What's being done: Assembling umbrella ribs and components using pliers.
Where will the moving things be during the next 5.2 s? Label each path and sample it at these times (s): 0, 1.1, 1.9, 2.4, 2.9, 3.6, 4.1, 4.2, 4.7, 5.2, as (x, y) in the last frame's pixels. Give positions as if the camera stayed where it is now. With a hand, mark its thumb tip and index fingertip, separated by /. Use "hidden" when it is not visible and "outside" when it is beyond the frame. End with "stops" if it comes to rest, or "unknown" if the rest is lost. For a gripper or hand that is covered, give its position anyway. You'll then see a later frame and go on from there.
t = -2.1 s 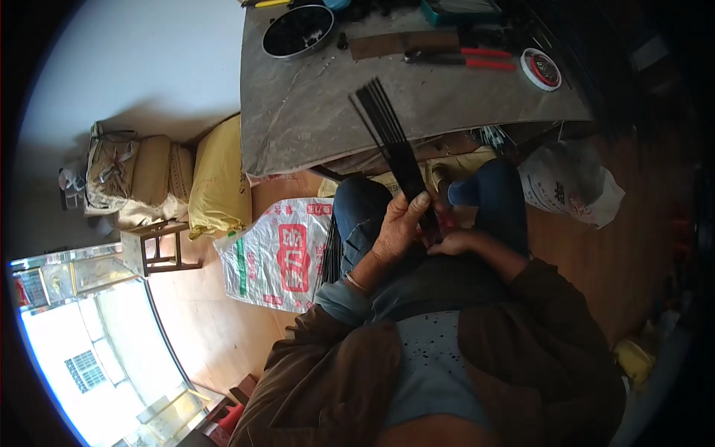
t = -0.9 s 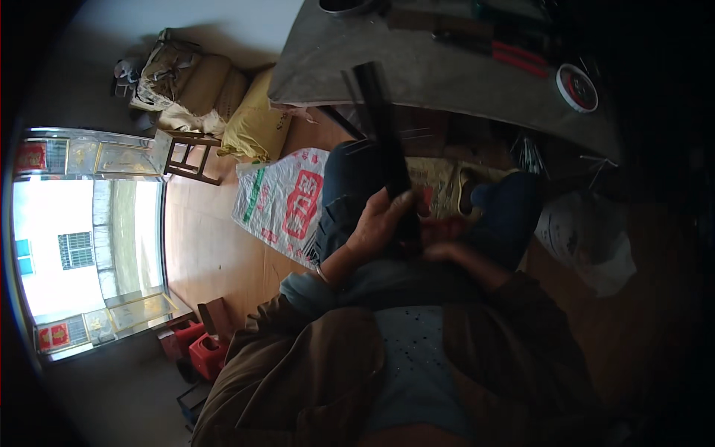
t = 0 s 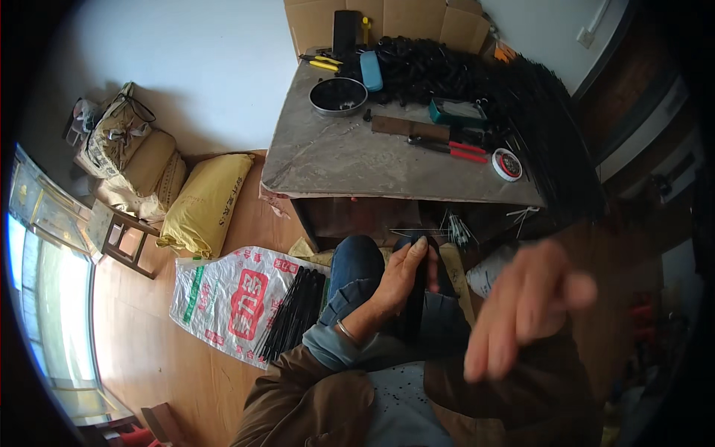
bundle of black umbrella ribs: (413, 307) (424, 301) (432, 277) (430, 283) (421, 306) (419, 329) stops
black plastic umbrella runner: hidden hidden hidden hidden (390, 154) (380, 200) (382, 210) (382, 208) (372, 207) (370, 208)
left hand: (414, 239)/(428, 253) (412, 216)/(411, 209) (396, 82)/(389, 81) (390, 109)/(377, 101) (397, 164)/(399, 158) (391, 201)/(397, 202) (393, 212)/(398, 208) (393, 212)/(397, 207) (389, 212)/(392, 205) (387, 211)/(390, 207)
right hand: (569, 263)/(494, 290) (418, 258)/(407, 248) (430, 238)/(421, 232) (429, 239)/(419, 232) (420, 234)/(406, 237) (404, 251)/(391, 253) (411, 249)/(401, 252) stops

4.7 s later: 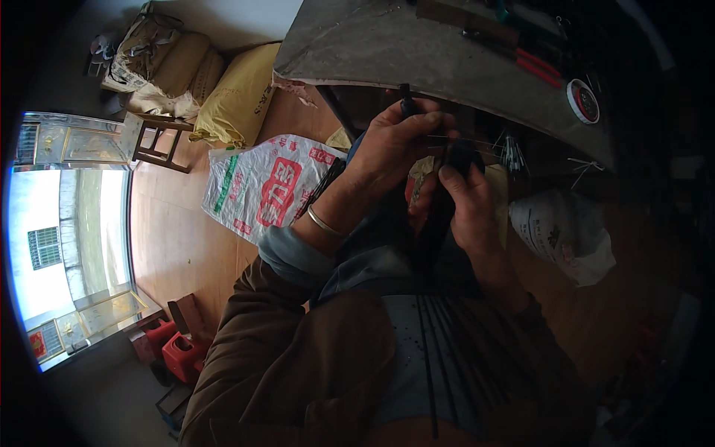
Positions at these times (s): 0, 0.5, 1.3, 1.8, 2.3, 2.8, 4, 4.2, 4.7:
black plastic umbrella runner: (408, 104) (406, 105) (404, 104) (405, 100) (400, 100) (407, 132) (403, 139) (405, 140) (397, 141)
left hand: (429, 114)/(435, 106) (427, 112)/(433, 108) (428, 113)/(434, 107) (433, 115)/(436, 110) (429, 112)/(433, 109) (436, 148)/(439, 142) (429, 153)/(436, 140) (434, 154)/(436, 140) (423, 148)/(431, 141)
right hand: (446, 164)/(434, 166) (446, 164)/(435, 164) (446, 163)/(434, 164) (440, 163)/(429, 163) (434, 164)/(429, 160) (437, 164)/(431, 160) (431, 179)/(420, 190) (433, 176)/(421, 184) (431, 171)/(423, 177)

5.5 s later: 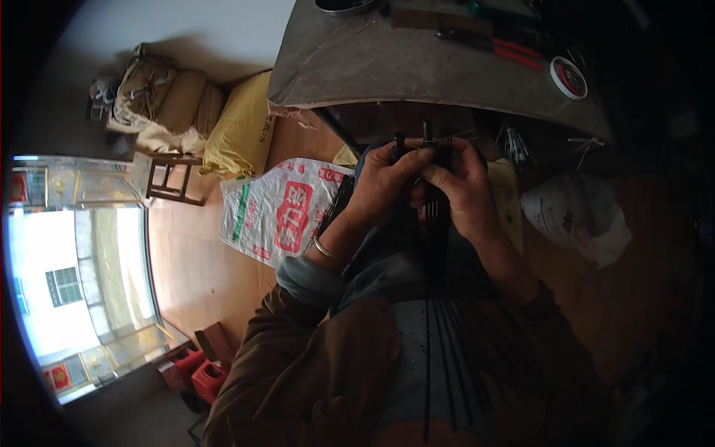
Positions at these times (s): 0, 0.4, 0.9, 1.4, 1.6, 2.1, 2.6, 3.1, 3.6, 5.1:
bundle of black umbrella ribs: (437, 270) (435, 270) (431, 268) (430, 271) (430, 270) (431, 271) (432, 269) (440, 266) (441, 268) (431, 161)
black plastic umbrella runner: (399, 150) (419, 110) (424, 112) (429, 113) (429, 112) (424, 116) (420, 119) (421, 121) (426, 122) (457, 88)
left hand: (422, 150)/(430, 148) (399, 75)/(438, 95) (419, 99)/(439, 103) (432, 103)/(438, 103) (429, 103)/(438, 100) (423, 111)/(436, 106) (411, 99)/(433, 105) (428, 157)/(425, 140) (427, 158)/(431, 138) (449, 115)/(442, 101)
right hand: (428, 166)/(433, 144) (424, 169)/(423, 155) (423, 168)/(424, 158) (428, 163)/(428, 161) (427, 162)/(427, 161) (426, 164)/(425, 164) (425, 167)/(423, 165) (426, 168)/(421, 163) (428, 176)/(421, 174) (446, 124)/(445, 110)

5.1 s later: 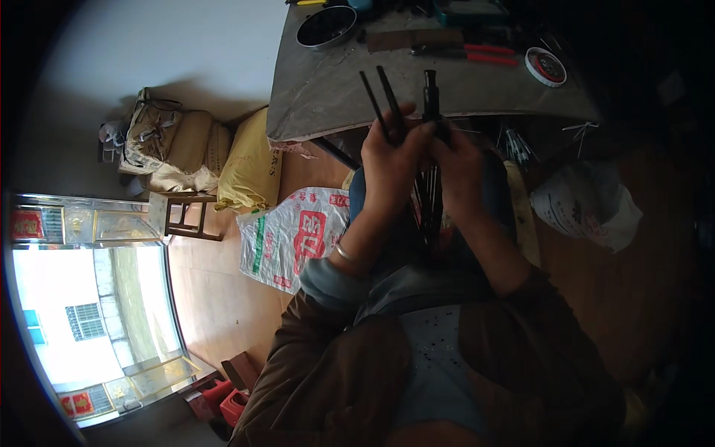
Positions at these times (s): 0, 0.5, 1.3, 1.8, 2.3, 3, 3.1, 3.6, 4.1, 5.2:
bundle of black umbrella ribs: (418, 173) (409, 170) (406, 178) (402, 172) (401, 171) (406, 168) (408, 170) (407, 171) (406, 168) (408, 162)
black plastic umbrella runner: (431, 99) (415, 103) (416, 111) (399, 110) (404, 112) (415, 116) (420, 118) (415, 120) (413, 116) (408, 104)
left hand: (425, 127)/(418, 115) (424, 133)/(419, 121) (417, 144)/(412, 125) (415, 136)/(411, 126) (418, 134)/(419, 126) (416, 138)/(421, 131) (419, 141)/(425, 134) (408, 137)/(429, 137) (411, 127)/(438, 142) (409, 120)/(424, 131)
right hand: (427, 136)/(426, 122) (416, 144)/(421, 119) (421, 150)/(418, 158) (409, 155)/(419, 165) (410, 157)/(421, 170) (420, 159)/(427, 171) (425, 158)/(432, 169) (415, 165)/(413, 146) (418, 161)/(416, 144) (442, 122)/(435, 130)

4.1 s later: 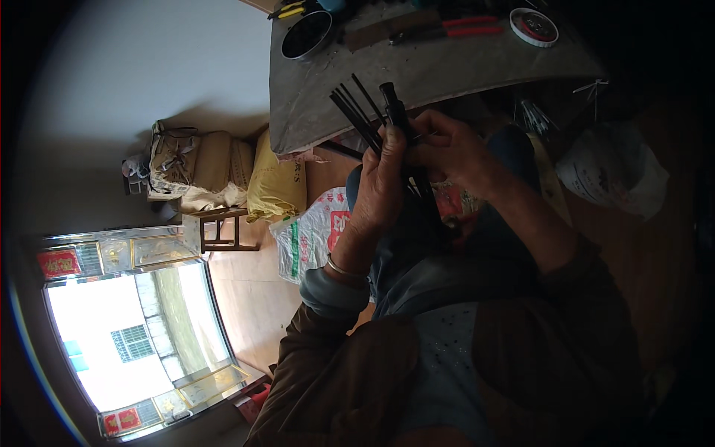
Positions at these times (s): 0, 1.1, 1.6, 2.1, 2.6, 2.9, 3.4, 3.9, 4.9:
bundle of black umbrella ribs: (397, 165) (401, 158) (400, 162) (383, 160) (387, 158) (389, 160) (393, 161) (392, 168) (390, 165)
black plastic umbrella runner: (395, 112) (391, 100) (389, 112) (365, 112) (371, 105) (373, 105) (381, 105) (390, 119) (387, 117)
red-handled pliers: (444, 29) (444, 29) (445, 30) (425, 43) (467, 137) (465, 146) (455, 181) (464, 202) (465, 199)
left hand: (390, 125)/(426, 133) (393, 116)/(413, 124) (397, 131)/(411, 122) (372, 129)/(392, 133) (375, 123)/(399, 130) (376, 125)/(400, 130) (384, 127)/(407, 131) (376, 144)/(417, 149) (378, 134)/(417, 146)
right hand: (409, 156)/(407, 138) (431, 111)/(426, 120) (469, 38)/(473, 28) (443, 50)/(453, 43) (491, 146)/(496, 134) (500, 149)/(494, 132) (492, 191)/(488, 201) (488, 209)/(482, 226) (508, 189)/(497, 221)

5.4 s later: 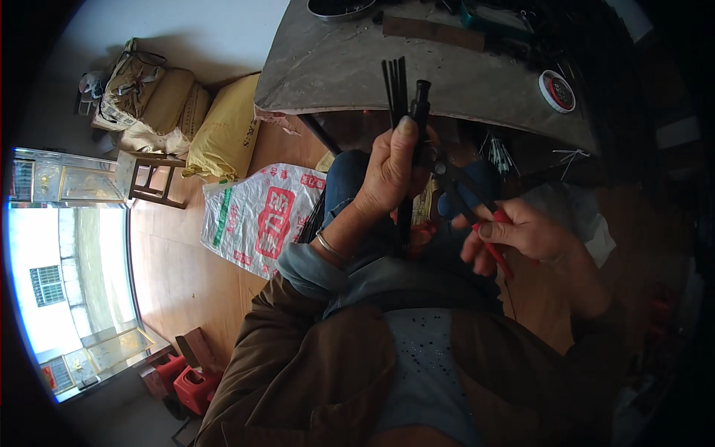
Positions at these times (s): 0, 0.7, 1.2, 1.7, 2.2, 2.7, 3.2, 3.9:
black plastic umbrella runner: (420, 107) (420, 108) (425, 111) (437, 113) (418, 102) (425, 103) (415, 104) (408, 101)
red-handled pliers: (476, 209) (483, 206) (495, 196) (502, 199) (503, 181) (503, 155) (496, 170) (475, 182)
left hand: (403, 116)/(431, 149) (403, 114)/(434, 151) (404, 113)/(436, 149) (423, 119)/(446, 153) (414, 114)/(434, 140) (425, 111)/(438, 136) (405, 115)/(425, 150) (428, 115)/(423, 138)
right hand: (478, 227)/(464, 231) (466, 227)/(481, 251) (489, 221)/(506, 235) (497, 222)/(511, 233) (511, 197)/(520, 179) (523, 154)/(530, 143) (511, 174)/(517, 163) (485, 197)/(493, 186)

